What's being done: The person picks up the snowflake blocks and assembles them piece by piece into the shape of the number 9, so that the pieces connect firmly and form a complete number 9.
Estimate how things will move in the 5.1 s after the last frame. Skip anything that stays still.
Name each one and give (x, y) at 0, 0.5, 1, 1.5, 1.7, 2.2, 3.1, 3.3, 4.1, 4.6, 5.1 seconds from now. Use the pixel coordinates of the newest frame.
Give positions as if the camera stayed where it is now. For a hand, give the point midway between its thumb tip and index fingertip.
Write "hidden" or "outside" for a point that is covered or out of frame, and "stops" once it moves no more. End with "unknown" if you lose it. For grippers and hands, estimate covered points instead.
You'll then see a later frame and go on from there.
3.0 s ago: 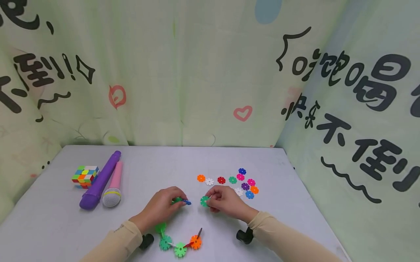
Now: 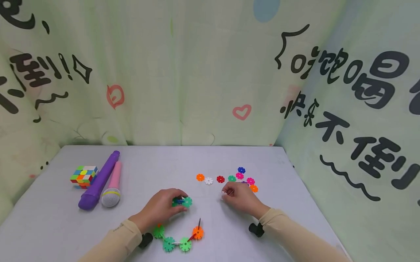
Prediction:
white snowflake block: (223, 194) (197, 202) (194, 203) (194, 201) (194, 202) (194, 203) (193, 204) (193, 204) (190, 203) stops
right hand: (228, 194) (203, 202) (202, 203) (201, 201) (201, 203) (200, 204) (201, 205) (201, 204) (212, 204) (252, 193) (253, 193)

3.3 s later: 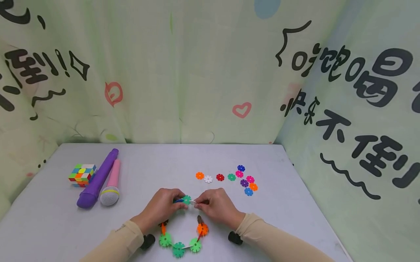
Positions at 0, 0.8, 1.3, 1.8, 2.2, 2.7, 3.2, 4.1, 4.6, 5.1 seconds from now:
green snowflake block: (186, 200) (183, 200) (183, 199) (182, 199) (181, 200) stops
light blue snowflake block: (249, 191) (249, 191) (249, 191) (249, 192) (251, 193) (220, 197) (199, 201) (194, 204) stops
right hand: (200, 203) (212, 203) (252, 191) (253, 192) (254, 192) (226, 194) (207, 198) (203, 201) stops

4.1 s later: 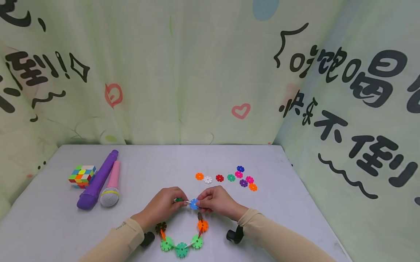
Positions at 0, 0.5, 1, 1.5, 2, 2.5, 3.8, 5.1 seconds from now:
light blue snowflake block: (194, 204) (195, 204) (194, 204) (193, 202) (189, 202) (188, 203) (188, 202) (185, 201)
right hand: (203, 201) (204, 201) (203, 200) (205, 201) (208, 215) (207, 213) (203, 205) (205, 199)

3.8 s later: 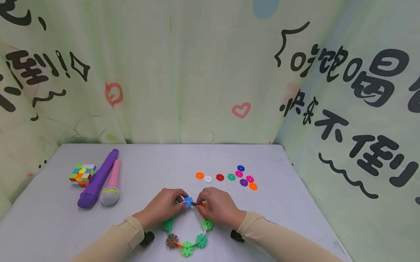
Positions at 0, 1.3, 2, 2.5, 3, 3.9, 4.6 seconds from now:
light blue snowflake block: (188, 202) (186, 200) (179, 205) (176, 208) stops
orange snowflake block: (253, 186) (253, 186) (253, 186) (253, 186) (253, 185) (254, 187) (213, 194)
left hand: (193, 201) (193, 199) (192, 206) (190, 209) (190, 208) (190, 207) (192, 204)
right hand: (203, 205) (205, 199) (207, 209) (206, 207) (255, 185) (260, 186) (221, 193)

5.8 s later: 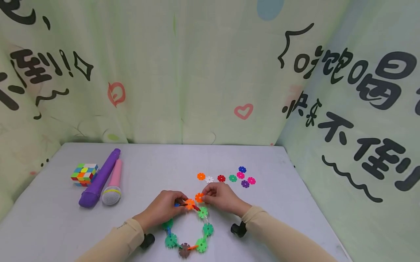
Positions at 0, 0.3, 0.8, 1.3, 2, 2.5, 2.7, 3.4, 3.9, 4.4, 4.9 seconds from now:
orange snowflake block: (199, 198) (200, 202) (198, 202) (196, 204) (196, 203) (194, 203) stops
purple snowflake block: (245, 184) (245, 184) (245, 184) (245, 184) (245, 184) (245, 184) (246, 184) (246, 184) (235, 188) (203, 200) (200, 203)
right hand: (208, 196) (208, 200) (207, 201) (205, 203) (206, 202) (214, 199) (232, 192) (251, 184) (240, 186) (211, 196) (208, 199)

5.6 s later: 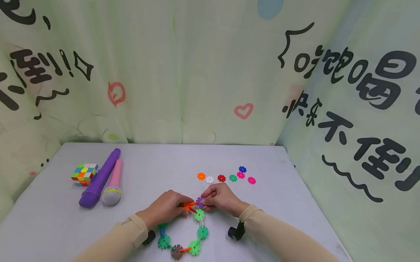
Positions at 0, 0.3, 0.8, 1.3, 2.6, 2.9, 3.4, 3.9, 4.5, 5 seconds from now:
pink snowflake block: (251, 180) (251, 180) (251, 180) (251, 180) (248, 182) (224, 193) (209, 203) stops
right hand: (208, 198) (207, 199) (207, 199) (213, 197) (252, 181) (230, 193) (216, 203) stops

